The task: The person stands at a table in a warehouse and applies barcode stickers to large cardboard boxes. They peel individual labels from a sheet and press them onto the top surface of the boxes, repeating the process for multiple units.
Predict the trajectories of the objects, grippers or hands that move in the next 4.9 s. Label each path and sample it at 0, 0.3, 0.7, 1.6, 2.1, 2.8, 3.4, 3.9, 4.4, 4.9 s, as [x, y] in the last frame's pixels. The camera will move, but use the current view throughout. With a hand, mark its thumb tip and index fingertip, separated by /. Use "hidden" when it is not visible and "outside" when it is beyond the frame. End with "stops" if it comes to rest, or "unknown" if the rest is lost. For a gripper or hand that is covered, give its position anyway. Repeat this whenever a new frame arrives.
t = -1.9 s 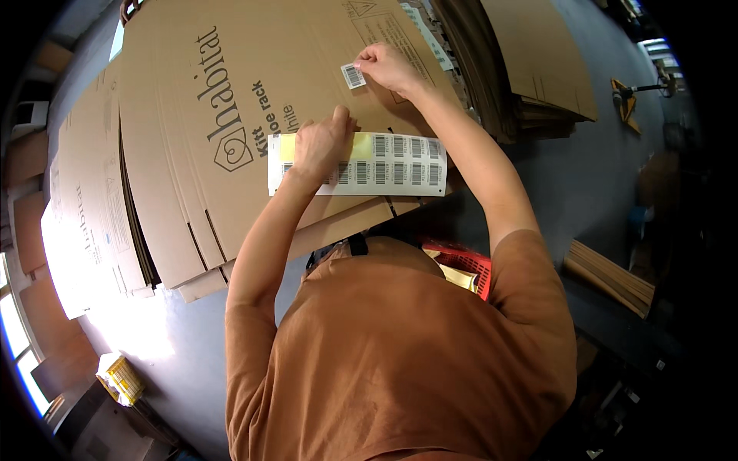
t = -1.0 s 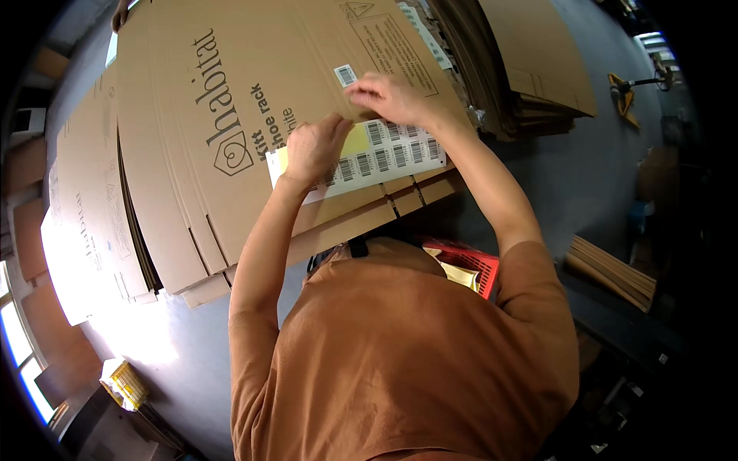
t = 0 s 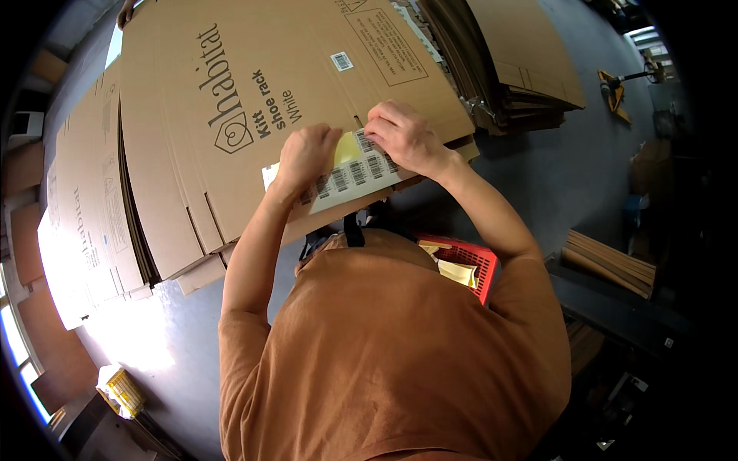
barcode label sheet with yellow backing: [340, 171] [337, 181] [339, 183] [340, 212] [342, 213] [334, 191] [338, 178] [336, 171] [335, 169] [343, 169]
white barcode sticker: [364, 141] [359, 151] [348, 149] [324, 146] [325, 148] [173, 206] hidden hidden hidden hidden
white barcode sticker: hidden hidden hidden hidden hidden [374, 164] [369, 139] [365, 127] [360, 122] [365, 130]
left hand: [338, 132]/[329, 143] [332, 140]/[323, 154] [333, 147]/[322, 157] [341, 186]/[331, 156] [343, 183]/[322, 154] [349, 158]/[343, 157] [342, 137]/[336, 143] [337, 128]/[334, 134] [333, 120]/[330, 127] [343, 122]/[350, 136]
right hand: [374, 136]/[372, 132] [368, 140]/[361, 132] [374, 131]/[374, 127] [333, 138]/[342, 137] [340, 133]/[351, 126] [378, 160]/[368, 147] [376, 134]/[372, 124] [370, 130]/[368, 119] [363, 124]/[358, 111] [360, 127]/[351, 118]

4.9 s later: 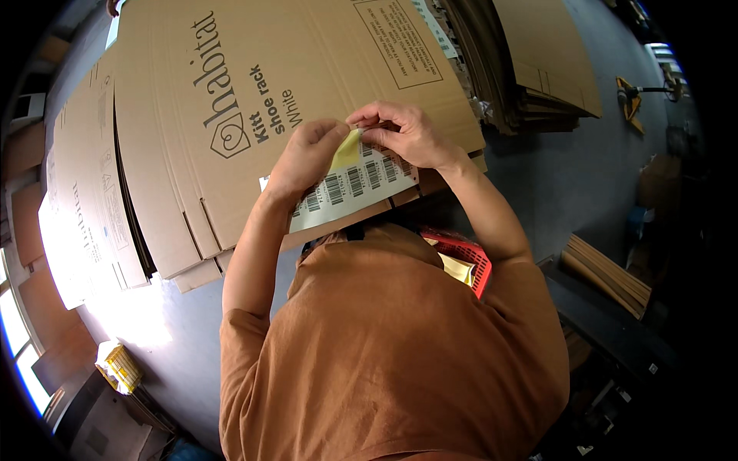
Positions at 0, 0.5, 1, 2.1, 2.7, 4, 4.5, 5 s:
barcode label sheet with yellow backing: [340, 181] [335, 167] [320, 154] [328, 154] [322, 171] [336, 191] [306, 217] [299, 227]
white barcode sticker: [366, 145] [393, 118] [355, 68] stops
white barcode sticker: hidden hidden [368, 124] [373, 119] [364, 135] [376, 169] [369, 140] [325, 157]
white barcode sticker: hidden hidden [388, 124] [390, 113] [382, 126] [395, 166] [376, 196] [370, 205]
left hand: [343, 129]/[351, 143] [333, 126]/[333, 134] [330, 115]/[327, 118] [346, 120]/[342, 117] [336, 133]/[335, 131] [352, 149]/[352, 162] [332, 183]/[322, 185] [331, 196]/[323, 172]
right hand: [361, 137]/[352, 127] [367, 126]/[364, 121] [344, 57]/[314, 43] [353, 76]/[345, 55] [367, 114]/[358, 94] [371, 155]/[366, 153] [376, 129]/[375, 108] [339, 148]/[345, 132]

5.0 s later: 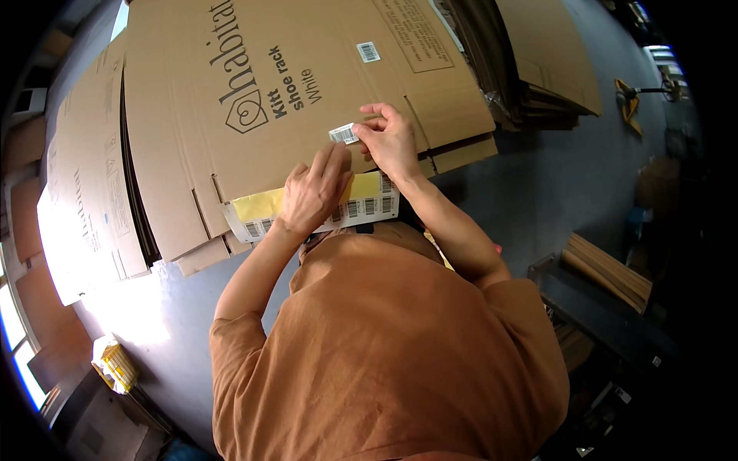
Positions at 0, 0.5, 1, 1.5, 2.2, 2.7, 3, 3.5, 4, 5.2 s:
barcode label sheet with yellow backing: [314, 205] [328, 199] [312, 214] [308, 199] [340, 192] [338, 183] [324, 176] [327, 131] [331, 126] [312, 127]
white barcode sticker: [386, 183] [400, 177] [376, 181] [383, 170] [387, 155] [382, 142] [396, 112] [364, 53] [364, 50] [368, 46]
left hand: [347, 174]/[341, 149] [362, 166]/[348, 133] [340, 181]/[324, 182] [351, 166]/[342, 168] [358, 139]/[351, 151] [352, 133]/[341, 149] [357, 132]/[343, 144] [381, 93]/[370, 68] [387, 85]/[366, 61] [362, 120]/[370, 114]
right hand: [356, 128]/[361, 113] [364, 99]/[373, 76] [382, 154]/[374, 120] [379, 171]/[368, 158] [393, 149]/[385, 143] [390, 141]/[387, 122] [400, 98]/[399, 94] [363, 43]/[362, 41] [360, 46]/[363, 37] [407, 75]/[392, 65]

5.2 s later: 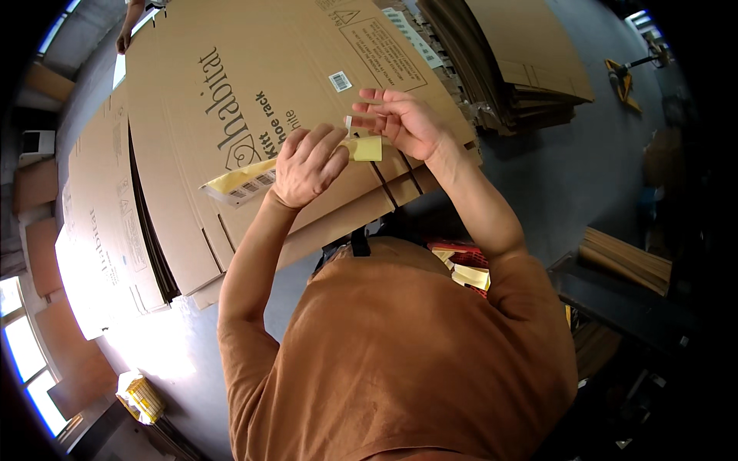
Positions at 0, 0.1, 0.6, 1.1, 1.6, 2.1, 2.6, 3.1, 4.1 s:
barcode label sheet with yellow backing: [294, 167] [292, 170] [312, 165] [364, 143] [370, 163] [388, 213] [366, 235] [365, 240] [375, 220]
white barcode sticker: hidden hidden hidden [293, 182] [300, 190] [346, 193] [342, 208] [330, 169] [327, 169]
white barcode sticker: hidden hidden hidden hidden hidden hidden hidden [366, 229] [362, 203]
left hand: [337, 154]/[342, 148] [339, 156]/[342, 150] [348, 136]/[327, 116] [270, 171]/[253, 149] [297, 194]/[292, 167] [333, 189]/[333, 184] [334, 189]/[332, 199] [347, 210]/[341, 210] [334, 192]/[332, 196]
right hand: [376, 104]/[362, 96] [375, 110]/[362, 102] [364, 158]/[354, 105] [435, 131]/[451, 88] [447, 163]/[444, 130] [471, 199]/[477, 195] [353, 195]/[354, 194] [342, 157]/[348, 162] [372, 210]/[372, 197]

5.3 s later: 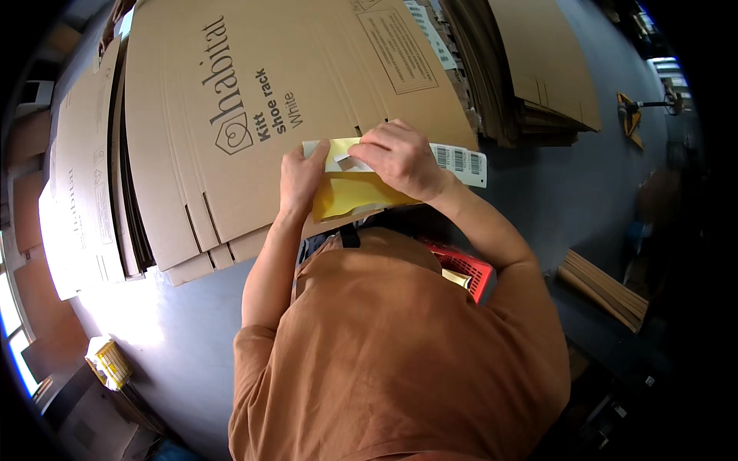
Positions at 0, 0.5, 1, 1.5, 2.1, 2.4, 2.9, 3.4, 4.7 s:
barcode label sheet with yellow backing: [381, 175] [396, 185] [397, 176] [374, 226] [362, 224] [364, 224] [362, 205] [363, 200] [379, 156]
white barcode sticker: [348, 163] [351, 71] [349, 70] [351, 69] [351, 69] [351, 69] [351, 69] hidden hidden
white barcode sticker: hidden [374, 68] [359, 101] [341, 144] [329, 154] [327, 157] [264, 171] hidden hidden
white barcode sticker: hidden [406, 156] [404, 142] [388, 210] [381, 203] [377, 199] [370, 192] [363, 184] [354, 76]
white barcode sticker: hidden [419, 149] [415, 135] [389, 217] hidden hidden hidden hidden [381, 74]
left hand: [324, 142]/[324, 153] [365, 130]/[358, 123] [366, 110]/[359, 101] [342, 196]/[338, 191] [336, 187]/[331, 179] [335, 186]/[330, 173] [308, 173]/[300, 173] [352, 164]/[340, 172] [373, 109]/[360, 83]
right hand: [364, 152]/[360, 148] [352, 63]/[352, 62] [347, 63]/[358, 48] [351, 134]/[357, 115] [338, 148]/[347, 128] [341, 142]/[349, 122] [389, 197]/[387, 180] [375, 177]/[374, 166] [357, 71]/[358, 69]

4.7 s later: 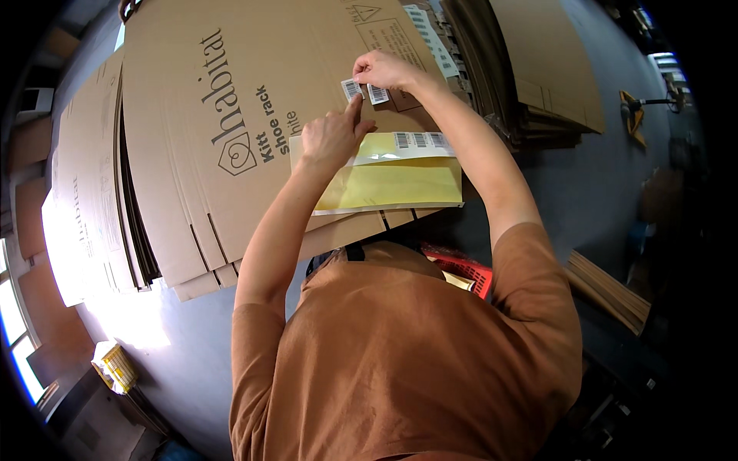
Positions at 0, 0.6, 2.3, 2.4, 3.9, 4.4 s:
barcode label sheet with yellow backing: [378, 172] [353, 235] [336, 243] [337, 240] [331, 176] [318, 207]
white barcode sticker: [377, 93] [348, 146] [113, 335] [113, 335] hidden hidden
white barcode sticker: [402, 141] [374, 214] [361, 219] [362, 219] [354, 90] [351, 91]
white barcode sticker: [420, 141] [392, 216] hidden hidden [377, 86] [365, 76]
left hand: [371, 124]/[358, 96] [336, 188]/[327, 169] [309, 199]/[292, 212] [313, 199]/[297, 210] [366, 130]/[358, 106] [349, 163]/[342, 135]
right hand: [355, 83]/[356, 80] [362, 115]/[369, 99] [380, 220]/[369, 201] [379, 220]/[368, 202] [354, 80]/[355, 79] [366, 73]/[381, 54]

